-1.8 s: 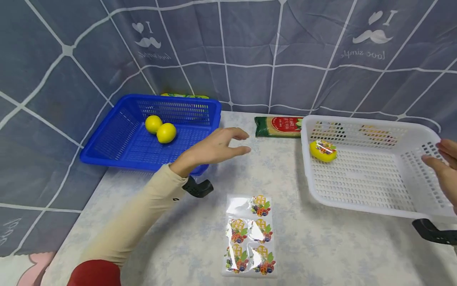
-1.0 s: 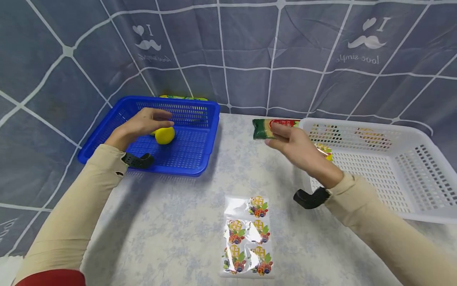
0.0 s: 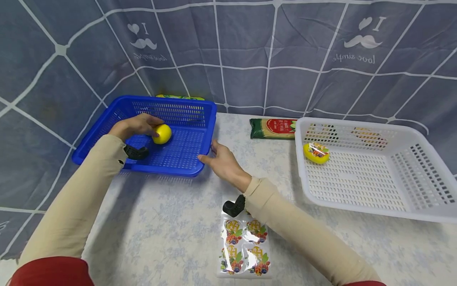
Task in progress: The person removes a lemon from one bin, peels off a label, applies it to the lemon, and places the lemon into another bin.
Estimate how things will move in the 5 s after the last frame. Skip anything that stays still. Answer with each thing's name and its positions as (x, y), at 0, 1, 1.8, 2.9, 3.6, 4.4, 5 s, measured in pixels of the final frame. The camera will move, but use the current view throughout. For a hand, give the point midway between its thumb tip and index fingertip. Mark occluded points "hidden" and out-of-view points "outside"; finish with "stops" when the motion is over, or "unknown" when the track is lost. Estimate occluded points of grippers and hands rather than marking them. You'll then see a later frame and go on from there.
yellow lemon: (162, 133) (166, 135) (168, 131) (192, 124) (225, 139) (244, 153) (247, 162)
left hand: (157, 129) (162, 133) (166, 128) (190, 123) (221, 137) (241, 149) (242, 159)
right hand: (203, 146) (198, 146) (199, 146) (215, 142) (231, 135) (245, 152) (249, 161)

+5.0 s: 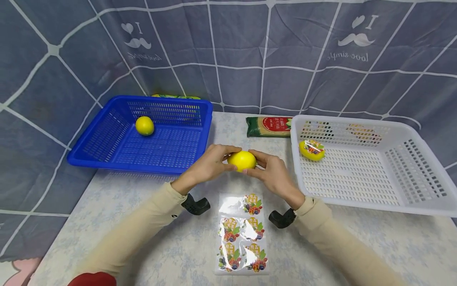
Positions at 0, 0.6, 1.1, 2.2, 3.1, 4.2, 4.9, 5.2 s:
yellow lemon: (243, 161) (247, 164) (247, 165) (249, 165) (249, 154) stops
sheet of fruit stickers: (241, 234) (241, 234) (241, 234) (241, 234) (240, 227) (240, 205) stops
colorful fruit label sticker: (252, 204) (252, 204) (252, 204) (252, 204) (249, 198) (250, 180) (254, 173) (255, 174)
left hand: (237, 158) (242, 161) (242, 163) (241, 162) (244, 171) (248, 171) (251, 168) (251, 168)
right hand: (245, 160) (248, 162) (249, 163) (260, 205) (257, 197) (257, 201) (257, 194) (257, 193)

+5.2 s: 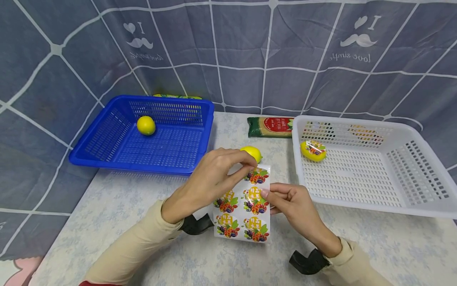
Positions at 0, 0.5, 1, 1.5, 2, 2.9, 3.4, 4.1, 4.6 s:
yellow lemon: (251, 155) (251, 155) (251, 155) (251, 155) (251, 155) (247, 160) (243, 169) (247, 174) (250, 175)
sheet of fruit stickers: (243, 203) (244, 204) (239, 225) (243, 232) stops
colorful fruit label sticker: (256, 175) (256, 172) (250, 165) (246, 163) (244, 163) (242, 165) (242, 168) (246, 172) (248, 173)
left hand: (252, 168) (250, 170) (244, 160) (241, 155) (239, 153) (239, 154) (240, 157) (242, 158) (246, 166)
right hand: (258, 193) (259, 193) (253, 211) (263, 208) (257, 159) (245, 159) (241, 168) (243, 173) (245, 174)

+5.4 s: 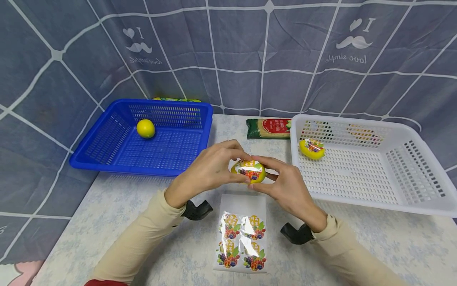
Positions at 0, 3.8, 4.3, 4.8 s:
yellow lemon: (248, 172) (313, 176) (312, 173) (312, 172)
colorful fruit label sticker: (249, 171) (318, 176) (321, 169) (315, 169)
left hand: (248, 172) (319, 173) (317, 171) (263, 138)

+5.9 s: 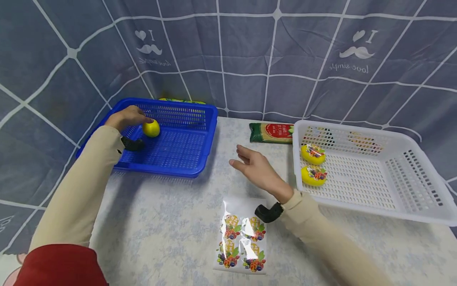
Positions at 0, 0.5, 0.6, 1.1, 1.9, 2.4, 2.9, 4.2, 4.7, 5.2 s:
yellow lemon: (151, 128) (152, 128) (152, 127) (156, 129) (155, 130) (162, 123) (184, 119) (236, 144) (245, 154) (251, 166)
left hand: (145, 119) (143, 122) (145, 123) (152, 126) (152, 129) (160, 122) (181, 119) (230, 143) (239, 151) (244, 166)
right hand: (232, 152) (208, 149) (207, 149) (203, 148) (203, 149) (204, 149) (217, 144) (236, 143) (245, 153) (250, 166)

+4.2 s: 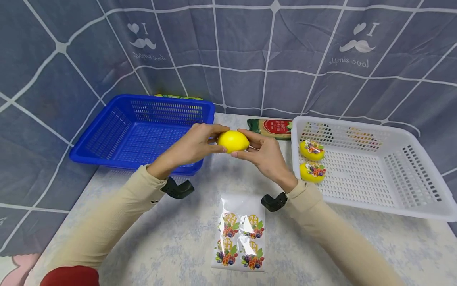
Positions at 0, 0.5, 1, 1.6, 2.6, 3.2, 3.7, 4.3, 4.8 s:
yellow lemon: (233, 142) (242, 153) (248, 165) stops
sheet of fruit stickers: (240, 233) (240, 233) (240, 233) (240, 233) (238, 232) (242, 216) (251, 200) (260, 200) (259, 197)
left hand: (227, 141) (236, 149) (241, 164) (243, 166) (243, 166) (246, 164) (238, 192) (245, 192) (243, 189)
right hand: (233, 141) (242, 151) (248, 163) (257, 172) (257, 213) (261, 201) (271, 186) (275, 180) (277, 178)

